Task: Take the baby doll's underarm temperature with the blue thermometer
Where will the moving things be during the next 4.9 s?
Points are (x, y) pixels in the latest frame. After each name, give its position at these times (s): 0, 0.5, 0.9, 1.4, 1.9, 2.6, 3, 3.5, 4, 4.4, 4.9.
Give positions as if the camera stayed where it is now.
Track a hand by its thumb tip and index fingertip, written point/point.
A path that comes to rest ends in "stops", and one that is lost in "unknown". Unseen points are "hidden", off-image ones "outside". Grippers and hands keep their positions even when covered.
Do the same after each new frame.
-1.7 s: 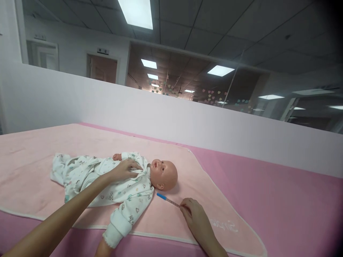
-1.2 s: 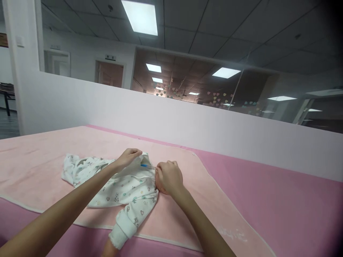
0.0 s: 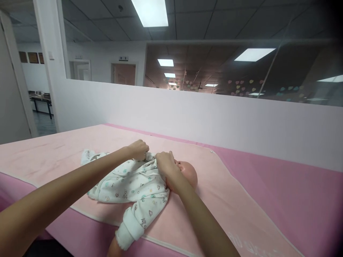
blue-tipped thermometer: hidden hidden hidden hidden hidden hidden hidden hidden hidden (168, 150) (162, 135)
left hand: (142, 155)/(144, 156) (144, 151)/(143, 154) (142, 153)/(139, 159) (142, 153)/(140, 158) (141, 153)/(140, 158) (142, 153)/(141, 160) (141, 153)/(140, 160) (138, 150)/(141, 155) stops
right hand: (161, 162)/(158, 164) (153, 164)/(152, 165) (159, 164)/(156, 165) (170, 160)/(175, 166) (173, 151)/(172, 153) (172, 157)/(173, 161) (176, 151)/(176, 156) (173, 158)/(175, 163) (162, 168)/(167, 169) (180, 143)/(178, 147) (180, 132)/(176, 131)

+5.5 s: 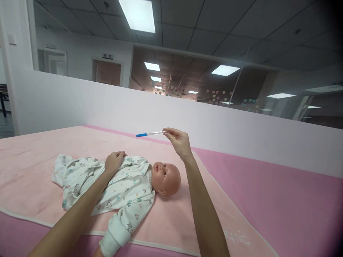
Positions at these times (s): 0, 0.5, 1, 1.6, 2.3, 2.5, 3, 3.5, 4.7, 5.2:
blue-tipped thermometer: (151, 133) (149, 135) (179, 209) stops
left hand: (124, 152)/(127, 157) (120, 150)/(124, 152) (144, 168)/(145, 167) (143, 165)/(144, 165) (141, 176)/(146, 172) (141, 174)/(146, 173) (142, 172)/(143, 174) (140, 171)/(140, 173) (139, 177)/(140, 172) (141, 175)/(142, 170)
right hand: (166, 133)/(163, 129) (165, 135)/(163, 132) (195, 207)/(191, 208) (142, 176)/(138, 170) (145, 173)/(141, 172) (145, 174)/(140, 172) (146, 174)/(140, 170) (145, 173)/(141, 172) (145, 175)/(142, 174) (144, 176)/(140, 170)

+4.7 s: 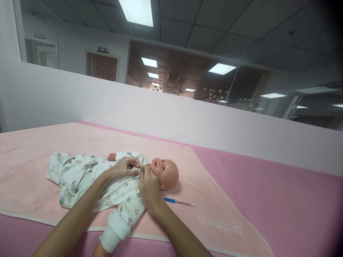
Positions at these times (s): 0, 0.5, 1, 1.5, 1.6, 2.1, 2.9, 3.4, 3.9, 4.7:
left hand: (138, 174)/(139, 168) (140, 171)/(141, 166) (139, 171)/(142, 166) (138, 169)/(141, 166) (138, 169)/(141, 168) (138, 170)/(141, 167) (135, 167)/(140, 162) (131, 164)/(134, 163) (127, 169)/(127, 164) (126, 166)/(130, 157)
right hand: (144, 171)/(140, 170) (143, 173)/(139, 166) (143, 173)/(140, 165) (141, 173)/(139, 170) (141, 173)/(139, 170) (141, 172)/(140, 169) (143, 172)/(136, 167) (131, 173)/(126, 173) (127, 171)/(127, 172) (124, 175)/(124, 173)

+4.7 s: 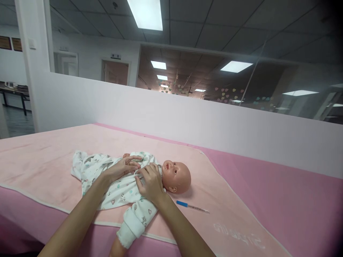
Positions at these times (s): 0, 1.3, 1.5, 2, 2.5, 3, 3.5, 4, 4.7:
doll's white patterned onesie: (124, 182) (124, 182) (124, 181) (124, 181) (124, 177) (123, 173) (120, 171) stops
left hand: (139, 167)/(142, 159) (139, 169)/(143, 159) (137, 171)/(143, 160) (135, 174)/(141, 156) (134, 174)/(140, 161) (138, 180)/(138, 175) (123, 182)/(127, 176) (124, 180)/(127, 176) (124, 176)/(127, 178)
right hand: (137, 176)/(137, 174) (137, 173)/(136, 172) (138, 173)/(136, 172) (142, 170)/(138, 170) (143, 170)/(141, 170) (147, 170)/(142, 169) (129, 176)/(128, 174) (131, 173)/(129, 176) (133, 174)/(130, 175)

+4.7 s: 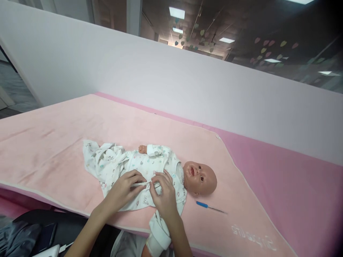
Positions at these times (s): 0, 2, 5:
doll's white patterned onesie: (138, 176) (136, 168) (136, 168)
left hand: (145, 184)/(147, 184) outside unknown

